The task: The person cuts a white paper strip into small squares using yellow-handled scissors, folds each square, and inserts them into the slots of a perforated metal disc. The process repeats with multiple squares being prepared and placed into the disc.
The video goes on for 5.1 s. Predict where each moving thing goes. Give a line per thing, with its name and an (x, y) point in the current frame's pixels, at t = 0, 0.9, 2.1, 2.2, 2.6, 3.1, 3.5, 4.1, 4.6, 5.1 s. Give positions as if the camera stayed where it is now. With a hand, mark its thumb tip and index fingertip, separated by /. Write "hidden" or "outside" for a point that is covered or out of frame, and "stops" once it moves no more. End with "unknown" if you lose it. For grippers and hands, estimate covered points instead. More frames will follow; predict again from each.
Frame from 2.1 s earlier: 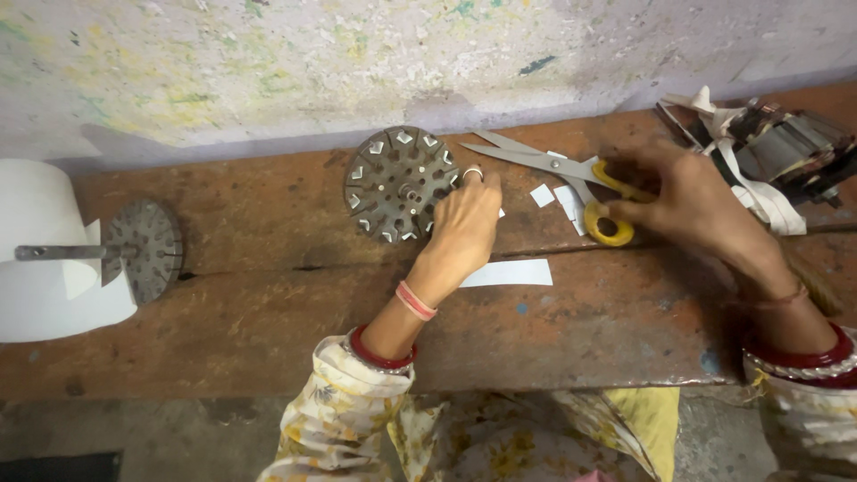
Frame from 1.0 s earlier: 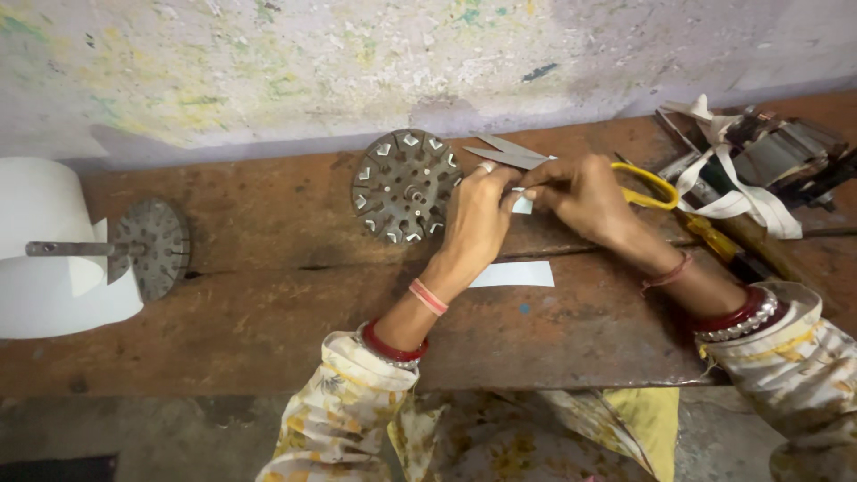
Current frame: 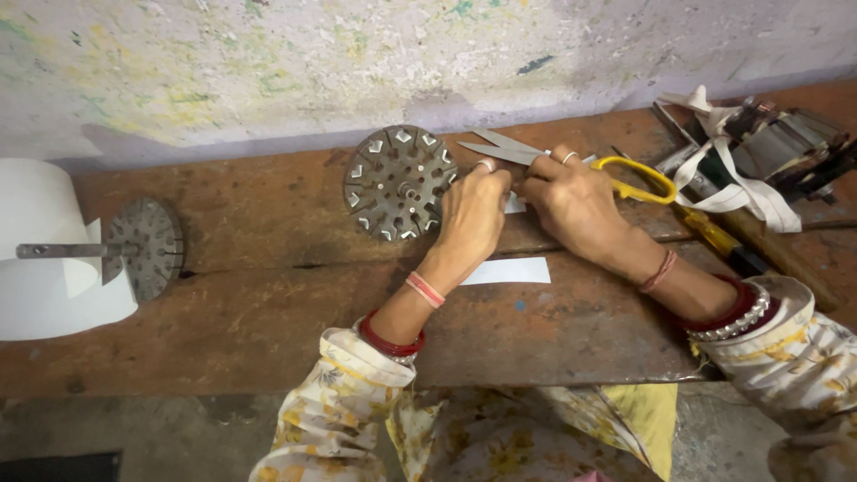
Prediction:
small white paper square: (514, 202) (519, 191) (532, 179) (525, 179) (523, 184) (528, 184) (531, 183) (532, 184) (535, 185) (541, 189)
left hand: (494, 192)/(504, 191) (512, 184)/(511, 179) (522, 183)/(522, 181) (517, 178)/(517, 178) (517, 180)/(518, 173) (522, 181)/(523, 171) (528, 180)/(529, 171) (526, 181)/(531, 169) (532, 184)/(536, 171) (537, 184)/(533, 177)
right hand: (537, 199)/(523, 194) (530, 190)/(529, 176) (528, 196)/(536, 152) (531, 200)/(530, 157) (534, 185)/(535, 173) (538, 183)/(531, 174) (539, 183)/(531, 175) (542, 182)/(537, 174) (542, 183)/(539, 178) (540, 183)/(546, 185)

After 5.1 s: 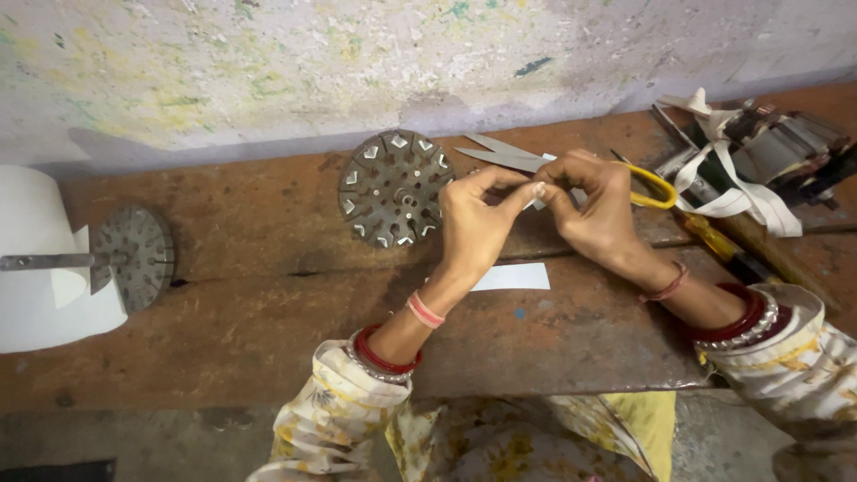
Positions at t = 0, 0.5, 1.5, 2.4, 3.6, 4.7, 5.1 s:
small white paper square: (538, 191) (524, 198) (529, 194) (522, 179) (530, 181) (531, 189) (532, 189)
left hand: (535, 186)/(530, 180) (521, 179)/(523, 178) (531, 180)/(529, 182) (516, 171)/(514, 164) (524, 184)/(524, 170) (526, 185)/(527, 177) (527, 185)/(531, 174)
right hand: (538, 185)/(543, 187) (534, 181)/(551, 155) (536, 180)/(538, 184) (520, 202)/(523, 185) (539, 180)/(536, 171) (540, 189)/(535, 179) (540, 188)/(535, 179)

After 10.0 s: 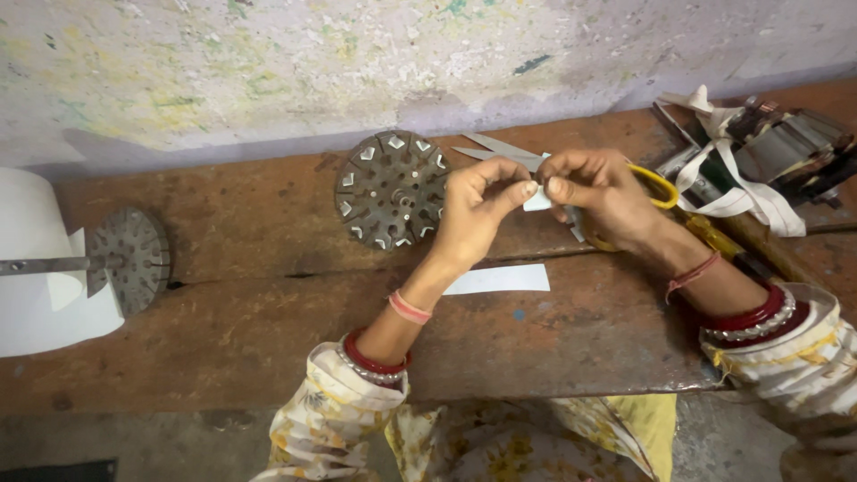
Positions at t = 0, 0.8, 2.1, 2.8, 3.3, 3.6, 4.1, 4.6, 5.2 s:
small white paper square: (537, 198) (528, 171) (519, 187) (526, 172) (517, 184) (516, 181) (526, 185) (525, 177) (528, 186)
left hand: (532, 186)/(531, 181) (514, 176)/(517, 165) (529, 196)/(529, 168) (515, 189)/(507, 148) (511, 176)/(515, 172) (510, 179)/(513, 161) (516, 183)/(519, 157) (516, 180)/(512, 165) (516, 187)/(519, 174)
right hand: (547, 187)/(541, 188) (540, 179)/(536, 172) (533, 188)/(535, 190) (539, 177)/(544, 166) (540, 189)/(536, 182) (529, 182)/(529, 169) (537, 182)/(536, 171) (538, 178)/(540, 163) (540, 184)/(539, 175)

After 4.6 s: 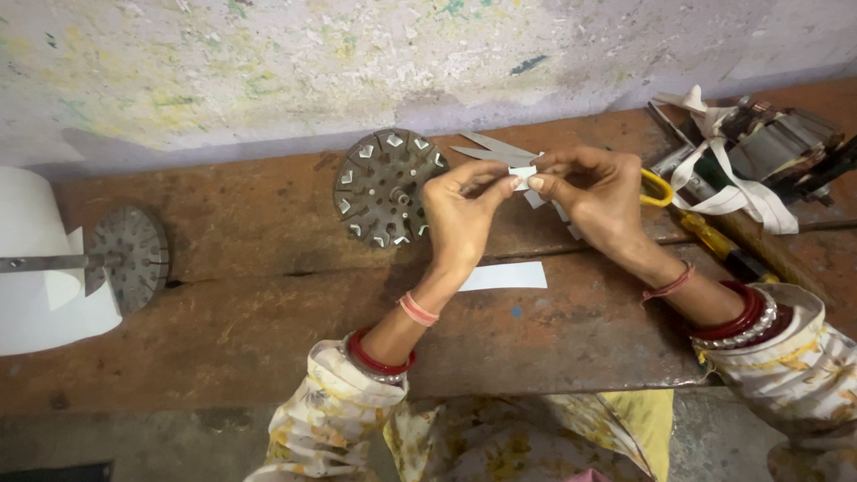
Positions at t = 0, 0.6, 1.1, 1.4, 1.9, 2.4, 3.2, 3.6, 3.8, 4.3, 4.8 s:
small white paper square: (522, 177) (525, 186) (529, 179) (524, 181) (525, 191) (528, 193) (533, 187) (531, 200) (522, 189) (521, 192) (531, 172)
left hand: (514, 180)/(510, 166) (514, 187)/(517, 174) (519, 181)/(516, 171) (513, 179)/(513, 173) (516, 185)/(517, 179) (518, 195)/(521, 184) (515, 192)/(524, 182) (518, 199)/(523, 190) (508, 192)/(511, 185) (507, 192)/(510, 188) (523, 194)/(527, 165)
right hand: (535, 178)/(538, 163) (537, 184)/(537, 176) (541, 177)/(540, 165) (539, 178)/(535, 165) (538, 187)/(536, 183) (541, 181)/(542, 181) (545, 177)/(546, 175) (541, 187)/(542, 188) (540, 187)/(531, 178) (531, 200)/(533, 179) (544, 172)/(545, 164)

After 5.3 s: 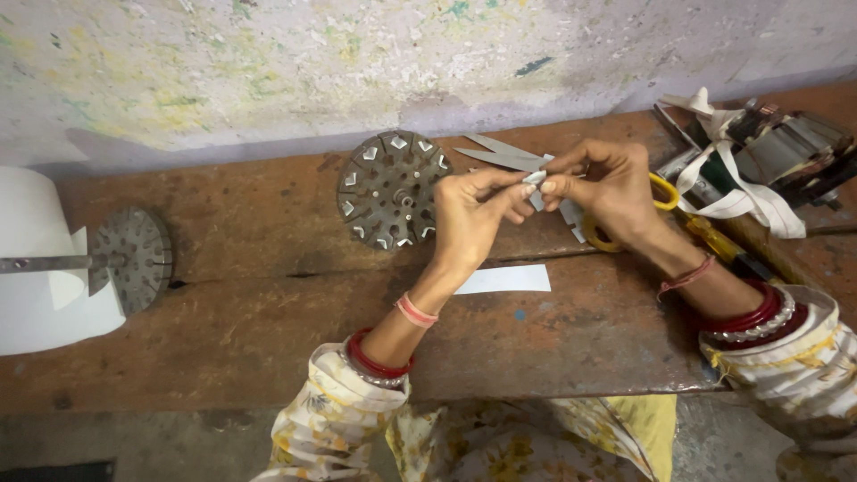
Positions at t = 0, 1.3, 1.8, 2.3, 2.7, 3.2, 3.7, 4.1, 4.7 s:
small white paper square: (534, 178) (528, 178) (529, 173) (527, 176) (528, 173) (526, 175) (497, 154) (461, 146) (458, 144)
slotted metal disc with white paper inserts: (395, 190) (395, 190) (395, 190) (402, 184) (419, 178) (461, 176) stops
left hand: (524, 187)/(529, 175) (522, 185)/(526, 167) (338, 109)/(328, 94) (383, 120)/(397, 135) (395, 128)/(401, 148) (430, 137)/(441, 131) (428, 138)/(438, 119) (431, 130)/(443, 126) (432, 133)/(444, 135)
right hand: (545, 181)/(544, 168) (540, 181)/(535, 169) (539, 178)/(535, 165) (538, 181)/(533, 171) (538, 179)/(535, 168) (537, 181)/(533, 170) (494, 155)/(495, 149) (455, 140)/(454, 137) (453, 133)/(459, 134)

